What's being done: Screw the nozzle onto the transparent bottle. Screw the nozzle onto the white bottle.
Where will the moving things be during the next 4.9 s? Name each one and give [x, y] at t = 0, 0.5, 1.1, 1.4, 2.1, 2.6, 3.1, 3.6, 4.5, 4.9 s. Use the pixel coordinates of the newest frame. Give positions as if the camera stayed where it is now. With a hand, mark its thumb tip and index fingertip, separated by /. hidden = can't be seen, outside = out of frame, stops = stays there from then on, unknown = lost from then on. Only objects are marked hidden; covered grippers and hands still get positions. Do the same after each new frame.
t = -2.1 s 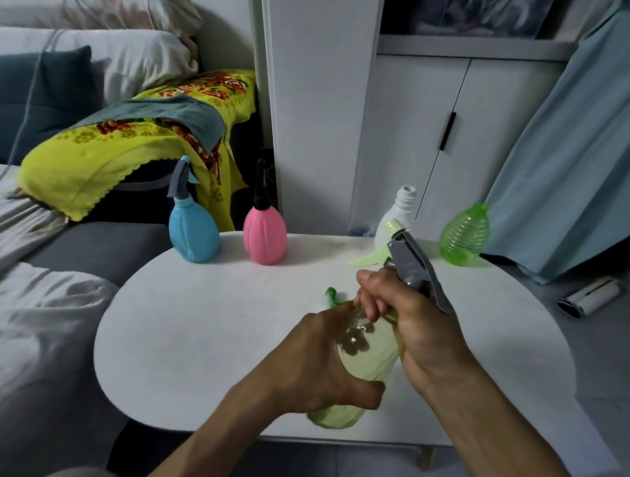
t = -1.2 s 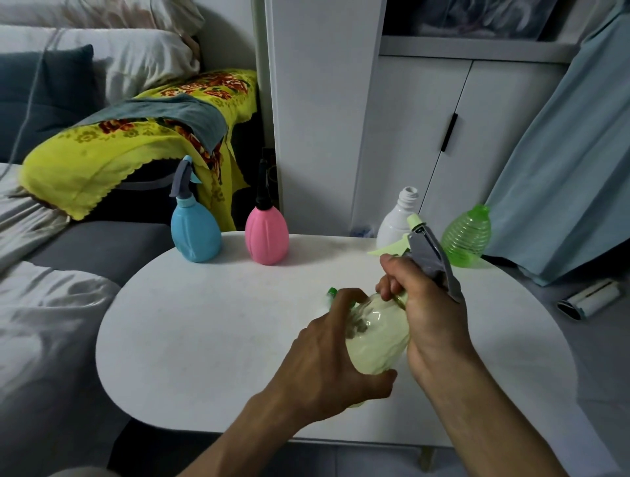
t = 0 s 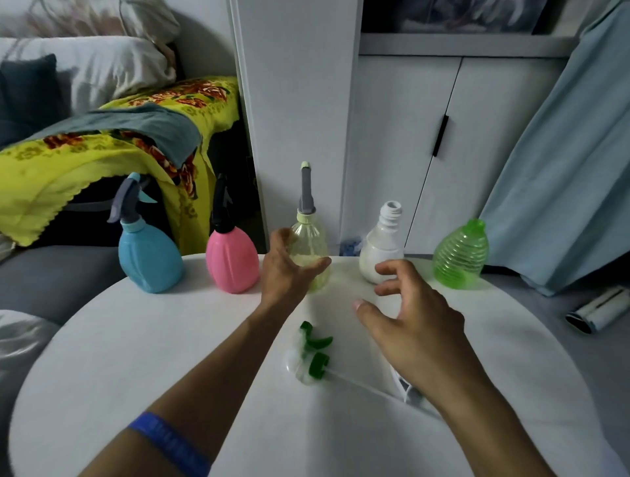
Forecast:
white plastic bottle: [382, 246] [382, 246] [382, 246] [382, 246] [385, 241] [404, 258] [232, 314] [225, 330] [236, 325] [233, 325]
translucent spray nozzle with green tip: [306, 354] [306, 354] [297, 357] [300, 332] [539, 221] [600, 216] [573, 250] [468, 245] [321, 284] [298, 295]
left hand: [332, 260]/[293, 231] [331, 271]/[284, 240] [253, 286]/[236, 259] [255, 281]/[249, 253] [410, 265]/[356, 226] [428, 284]/[390, 253] [235, 365]/[218, 300] [224, 375]/[208, 308] [239, 373]/[212, 303] [237, 372]/[210, 301]
right hand: [355, 297]/[373, 270] [352, 312]/[371, 278] [314, 366]/[321, 347] [304, 344]/[317, 329] [514, 244]/[519, 228] [557, 232]/[557, 229] [532, 241]/[516, 229] [437, 244]/[434, 233] [302, 306]/[306, 285] [283, 315]/[288, 286]

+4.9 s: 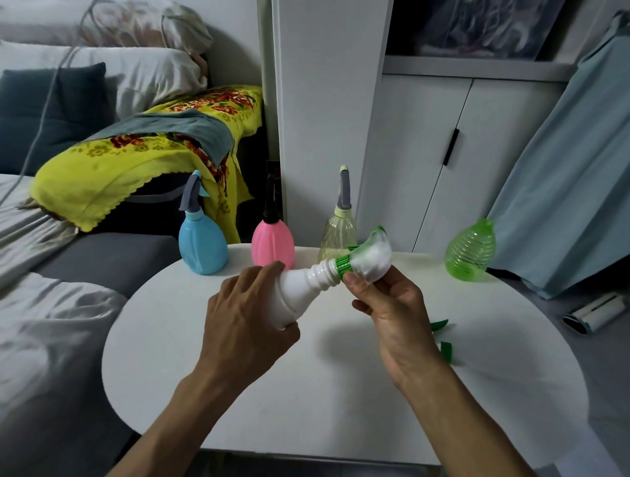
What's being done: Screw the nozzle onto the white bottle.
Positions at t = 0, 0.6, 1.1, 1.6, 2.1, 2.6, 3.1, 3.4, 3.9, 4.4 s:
white plastic bottle: [294, 292] [283, 297] [271, 308] [271, 309] [270, 309] [274, 310] [272, 310] [276, 311] [276, 296] [318, 333]
translucent spray nozzle with green tip: [368, 258] [367, 299] [359, 308] [358, 311] [361, 315] [367, 320] [366, 317] [368, 320] [373, 252] [388, 215]
left hand: [295, 331]/[281, 271] [267, 333]/[272, 268] [261, 345]/[271, 277] [259, 345]/[270, 277] [260, 343]/[272, 278] [263, 344]/[275, 279] [265, 344]/[275, 278] [266, 344]/[278, 278] [288, 347]/[278, 268] [335, 337]/[338, 298]
right hand: [346, 278]/[349, 257] [324, 311]/[343, 259] [330, 327]/[330, 300] [323, 323]/[335, 284] [325, 327]/[339, 281] [335, 313]/[343, 276] [337, 314]/[341, 278] [341, 308]/[344, 283] [393, 250]/[352, 254] [378, 256]/[357, 243]

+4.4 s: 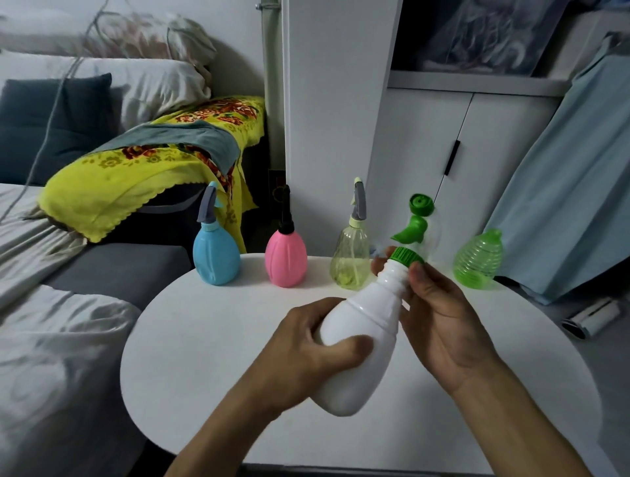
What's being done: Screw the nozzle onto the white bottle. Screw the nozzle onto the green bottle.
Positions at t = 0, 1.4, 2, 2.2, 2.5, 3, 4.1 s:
white plastic bottle: [360, 344] [411, 377] [414, 336] [400, 311] [443, 248] [423, 254] [428, 257]
translucent spray nozzle with green tip: [417, 228] [513, 263] [487, 255] [426, 217] [461, 173] [439, 201] [444, 204]
left hand: [376, 348]/[370, 309] [415, 408]/[412, 358] [420, 387]/[388, 309] [410, 353]/[377, 283] [377, 315]/[354, 273] [377, 315]/[367, 281] [389, 323]/[380, 288]
right hand: [407, 268]/[387, 255] [423, 284]/[449, 307] [397, 287]/[398, 264] [377, 309]/[390, 276] [421, 244]/[441, 222] [411, 255]/[429, 239] [472, 256]/[495, 248]

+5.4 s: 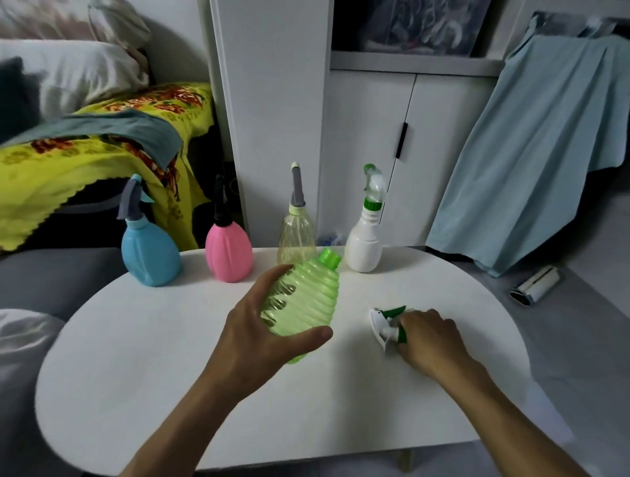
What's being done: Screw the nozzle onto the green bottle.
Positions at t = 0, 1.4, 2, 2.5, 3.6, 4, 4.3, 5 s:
green ribbed bottle: [302, 301] [319, 305] [306, 309] [304, 307] [299, 324] [301, 323] [301, 327] [333, 330]
white spray nozzle with green trigger: [386, 329] [402, 255] [371, 266] [374, 280] [371, 307] [371, 304] [373, 307] [392, 226]
left hand: [329, 338]/[294, 267] [334, 361]/[309, 272] [318, 358]/[300, 273] [313, 354]/[301, 268] [301, 360]/[306, 284] [301, 362]/[307, 285] [303, 366]/[307, 285] [317, 297]/[361, 323]
right hand: [390, 329]/[395, 323] [382, 270]/[363, 252] [355, 286]/[334, 275] [351, 298]/[367, 253] [342, 322]/[347, 281] [344, 319]/[348, 284] [344, 327]/[351, 300] [393, 261]/[358, 246]

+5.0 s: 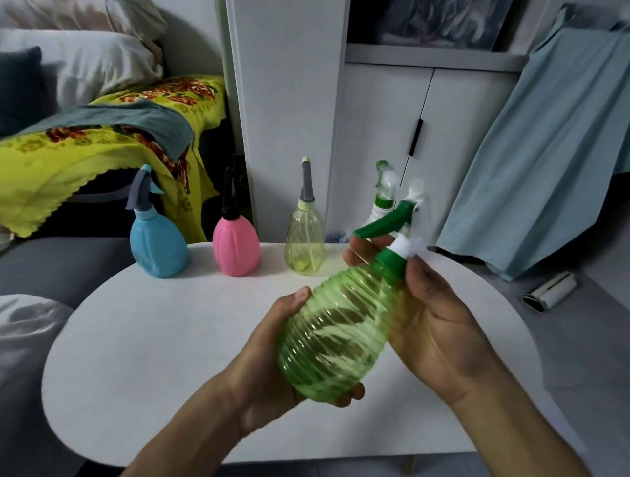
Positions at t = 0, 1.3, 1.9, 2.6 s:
green ribbed bottle: [338, 331] [346, 295] [458, 241] [441, 250]
white spray nozzle with green trigger: [404, 224] [395, 207] [477, 188] [460, 205]
left hand: [322, 296]/[367, 324] [319, 283]/[348, 291] [299, 285]/[317, 294] [299, 282]/[314, 288]
right hand: [403, 261]/[367, 244] [339, 291]/[341, 257] [436, 242]/[471, 220] [427, 279]/[467, 249]

